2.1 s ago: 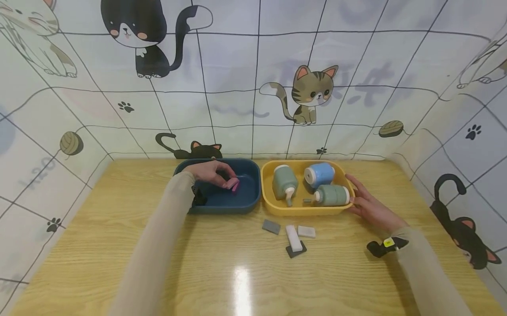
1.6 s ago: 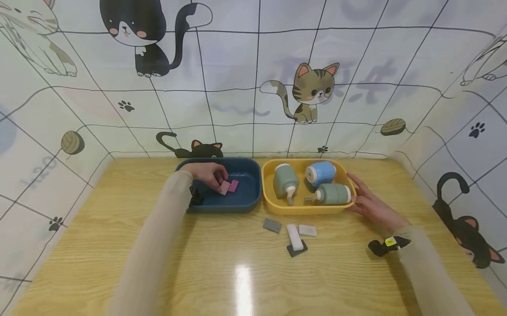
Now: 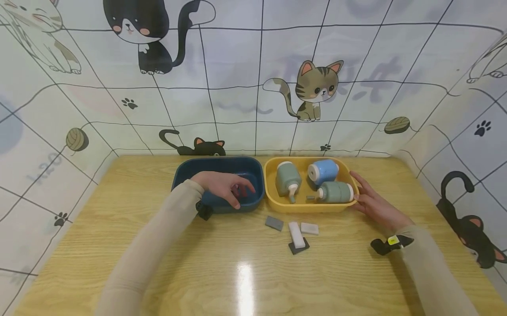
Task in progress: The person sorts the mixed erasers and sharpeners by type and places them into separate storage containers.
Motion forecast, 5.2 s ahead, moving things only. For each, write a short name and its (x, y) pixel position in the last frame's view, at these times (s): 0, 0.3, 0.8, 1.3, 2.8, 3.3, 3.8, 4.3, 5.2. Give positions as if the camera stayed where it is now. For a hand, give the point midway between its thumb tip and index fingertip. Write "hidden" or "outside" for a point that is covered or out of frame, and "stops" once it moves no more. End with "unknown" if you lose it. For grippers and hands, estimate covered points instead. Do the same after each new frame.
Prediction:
left hand: (251, 200) (252, 208) (255, 208) (261, 202) (293, 228) (300, 229) (304, 227) (305, 230) (303, 234)

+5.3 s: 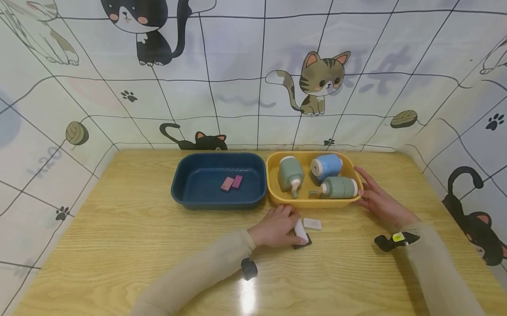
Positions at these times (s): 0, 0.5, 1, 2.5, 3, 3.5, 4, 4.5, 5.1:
long white eraser: (301, 231) (301, 232) (298, 232) (258, 190) (244, 175) (224, 158) (214, 150) (212, 153) (216, 171)
left hand: (306, 230) (308, 232) (307, 231) (266, 190) (251, 175) (230, 158) (221, 149) (219, 153) (220, 171)

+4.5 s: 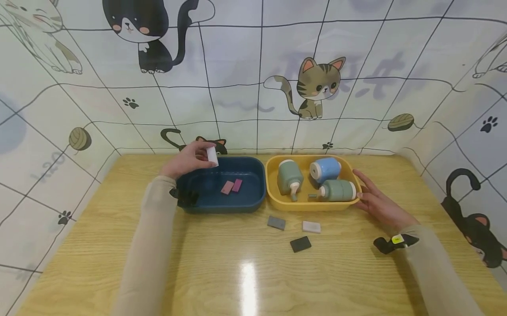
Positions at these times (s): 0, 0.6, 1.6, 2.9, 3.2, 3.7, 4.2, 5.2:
long white eraser: (212, 156) (216, 174) (212, 189) stops
left hand: (219, 156) (220, 174) (221, 179) (230, 163) (237, 165) (243, 169) (250, 176) (279, 206)

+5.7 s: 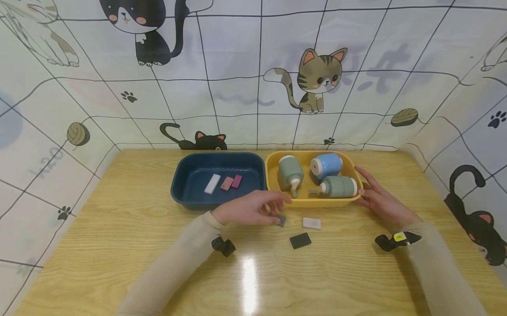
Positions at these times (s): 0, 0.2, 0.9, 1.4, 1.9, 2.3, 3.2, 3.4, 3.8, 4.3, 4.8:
black eraser: (300, 241) (300, 241) (300, 241) (300, 241) (298, 243) (297, 243) (298, 238) (295, 232) (287, 220) (274, 204) (260, 185)
left hand: (289, 214) (291, 218) (306, 238) (307, 245) (305, 245) (305, 245) (308, 241) (305, 236) (297, 223) (284, 207) (270, 186)

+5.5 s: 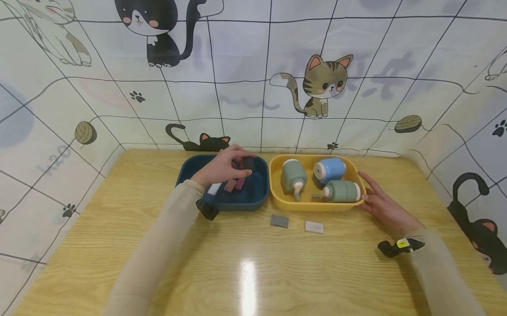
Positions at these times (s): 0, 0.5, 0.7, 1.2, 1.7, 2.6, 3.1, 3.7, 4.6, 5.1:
black eraser: (248, 164) (242, 152) (245, 152) (247, 157) (248, 164) (248, 183) stops
left hand: (256, 165) (251, 153) (254, 153) (255, 158) (252, 165) (252, 176) (252, 172) (251, 167) (252, 169) (255, 172)

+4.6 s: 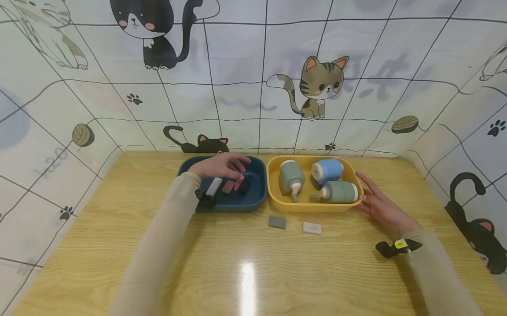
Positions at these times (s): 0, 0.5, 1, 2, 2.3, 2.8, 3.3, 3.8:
left hand: (249, 170) (253, 173) (257, 179) (265, 196) (269, 206) (272, 216) (277, 222) (281, 226)

